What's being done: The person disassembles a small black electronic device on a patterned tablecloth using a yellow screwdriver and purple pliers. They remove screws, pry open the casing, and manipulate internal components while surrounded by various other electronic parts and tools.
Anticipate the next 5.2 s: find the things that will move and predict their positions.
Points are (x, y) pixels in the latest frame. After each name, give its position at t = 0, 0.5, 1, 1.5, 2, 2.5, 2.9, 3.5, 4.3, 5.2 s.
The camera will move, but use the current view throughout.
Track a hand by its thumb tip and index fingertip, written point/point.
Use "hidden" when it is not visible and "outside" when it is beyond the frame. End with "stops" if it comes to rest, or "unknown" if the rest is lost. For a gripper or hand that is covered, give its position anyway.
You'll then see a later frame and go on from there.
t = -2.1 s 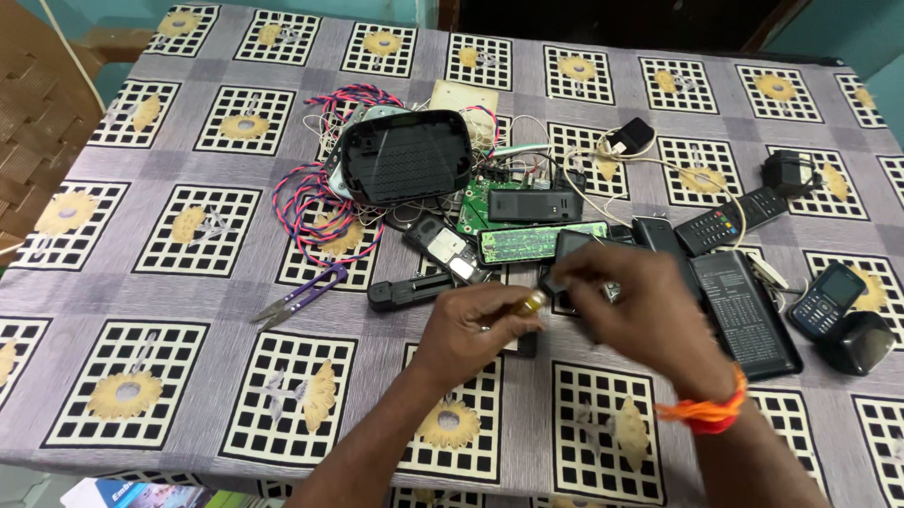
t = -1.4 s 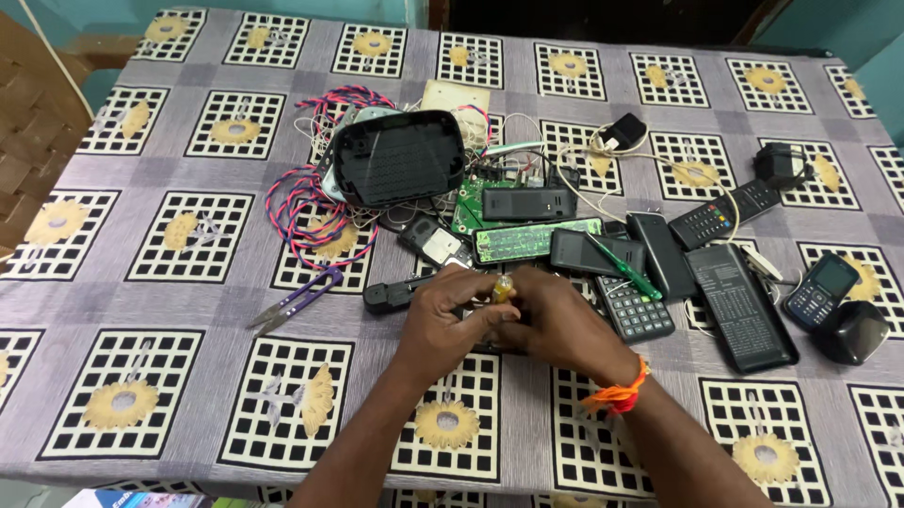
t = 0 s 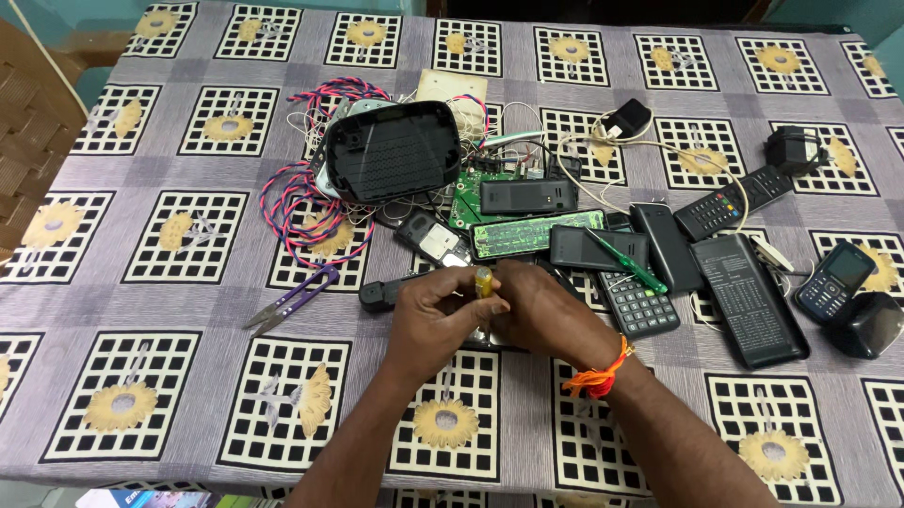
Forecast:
yellow screwdriver: (483, 291) (485, 291) (484, 292) (483, 291) (484, 291) (482, 291) (482, 291) (481, 294) (467, 303) (466, 312)
left hand: (499, 306)/(496, 287) (500, 306)/(497, 286) (500, 306)/(497, 287) (500, 306)/(497, 286) (499, 307)/(497, 287) (499, 305)/(496, 288) (499, 306)/(496, 286) (486, 325)/(491, 301) (476, 327)/(473, 308) (466, 330)/(479, 308)

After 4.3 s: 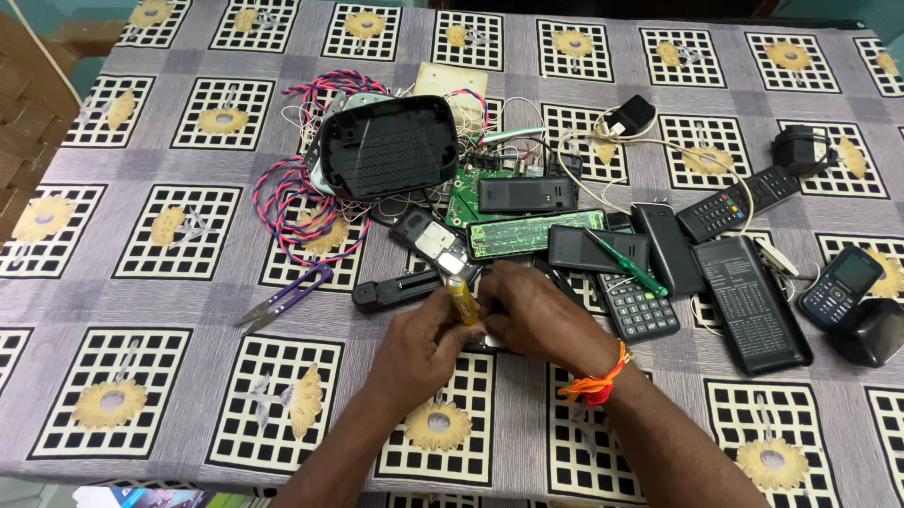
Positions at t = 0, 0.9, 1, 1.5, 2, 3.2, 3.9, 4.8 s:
yellow screwdriver: (465, 303) (463, 312) (461, 312) (466, 317) (467, 318) hidden (473, 317) (470, 322)
right hand: (485, 325)/(490, 312) (487, 322)/(492, 314) (486, 323)/(490, 314) (490, 321)/(491, 314) (490, 323)/(491, 314) (317, 321)/(301, 216) (446, 282)/(417, 205) (492, 324)/(493, 316)

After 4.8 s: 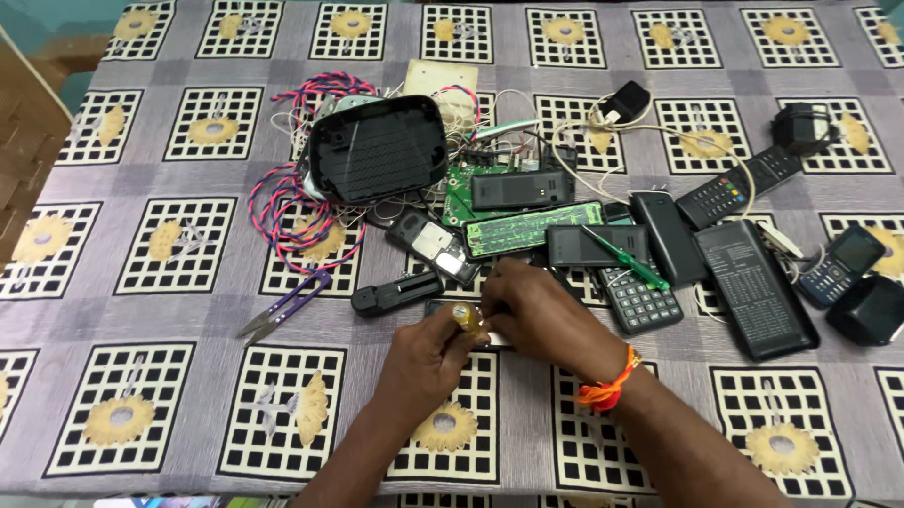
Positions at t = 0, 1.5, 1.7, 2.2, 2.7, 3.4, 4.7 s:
yellow screwdriver: (469, 320) (454, 311) (455, 311) (461, 316) (470, 321) hidden (541, 266)
left hand: (480, 333)/(475, 322) (447, 332)/(467, 305) (440, 334)/(468, 305) (456, 327)/(471, 307) (463, 331)/(475, 308) (467, 337)/(477, 295) (463, 350)/(467, 326)
right hand: (491, 321)/(492, 312) (486, 325)/(492, 317) (486, 324)/(494, 319) (488, 323)/(492, 316) (480, 267)/(485, 256) (338, 323)/(311, 181) (539, 267)/(532, 253)

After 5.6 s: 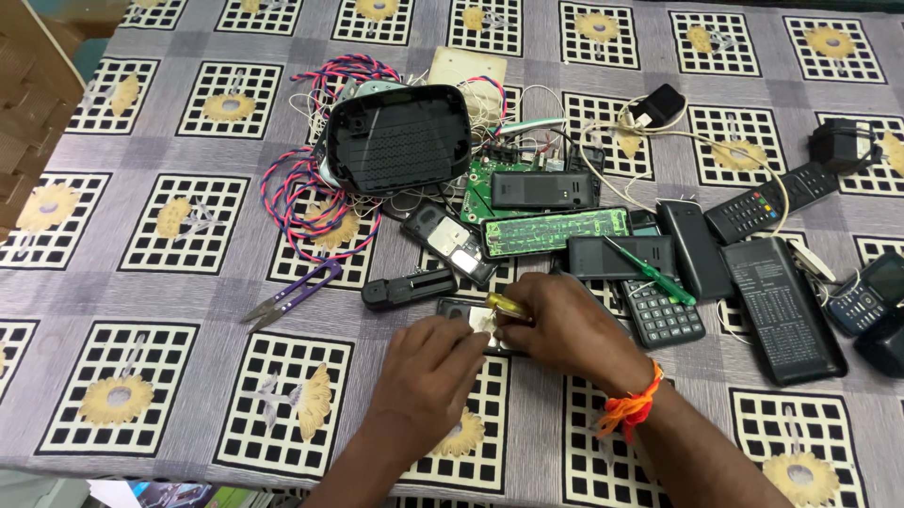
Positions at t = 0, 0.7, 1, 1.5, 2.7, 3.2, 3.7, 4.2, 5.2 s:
yellow screwdriver: (511, 308) (584, 275) (554, 287) (547, 281) (538, 278) (541, 274) (538, 275) (530, 277) (545, 270)
left hand: (473, 366)/(479, 339) (459, 379)/(484, 346) (453, 376)/(483, 349) (461, 376)/(482, 358) (459, 378)/(476, 370) (464, 379)/(479, 370) stops
right hand: (507, 332)/(512, 318) (591, 254)/(557, 281) (536, 289)/(530, 284) (524, 304)/(521, 298) (519, 305)/(536, 273) (519, 296)/(540, 265) (518, 301)/(538, 267) (512, 303)/(537, 274) (521, 291)/(538, 262)

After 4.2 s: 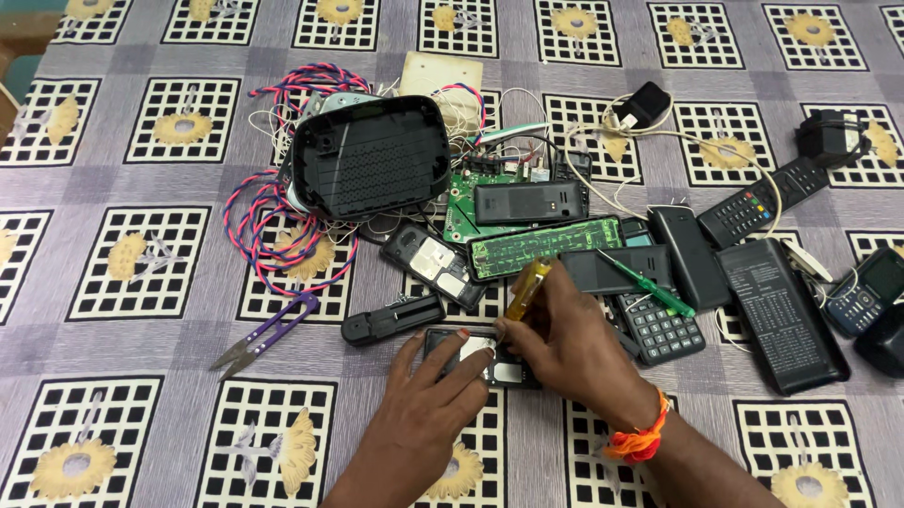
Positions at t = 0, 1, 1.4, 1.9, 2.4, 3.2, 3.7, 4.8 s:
left hand: (456, 408)/(471, 399) (454, 409)/(476, 393) (458, 407)/(478, 391) (457, 405)/(477, 393) (457, 408)/(477, 392) (449, 409)/(474, 390) (451, 404)/(475, 387) (453, 403)/(476, 379)
right hand: (504, 325)/(527, 292) (512, 311)/(529, 279) (519, 311)/(530, 284) (521, 313)/(531, 287) (513, 321)/(525, 290) (513, 319)/(526, 293) (509, 325)/(518, 291) (496, 334)/(512, 296)

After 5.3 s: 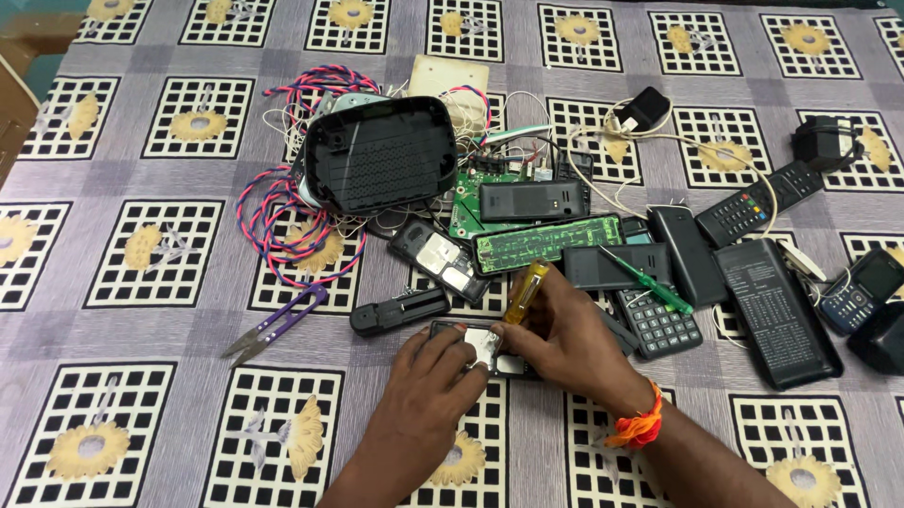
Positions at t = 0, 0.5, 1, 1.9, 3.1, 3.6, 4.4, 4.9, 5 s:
yellow screwdriver: (521, 299) (520, 303) (519, 303) (519, 303) (518, 307) (537, 300) (543, 289) (530, 299) (530, 298)
left hand: (459, 393)/(479, 372) (457, 395)/(479, 374) (460, 394)/(480, 372) (460, 395)/(480, 373) (446, 392)/(479, 369) (448, 403)/(477, 372) (503, 429)/(496, 367) stops
right hand: (497, 330)/(517, 295) (497, 330)/(518, 297) (496, 333)/(514, 304) (498, 333)/(512, 304) (498, 337)/(517, 309) (513, 326)/(526, 294) (520, 319)/(531, 291) (509, 329)/(524, 303) (509, 331)/(526, 303)

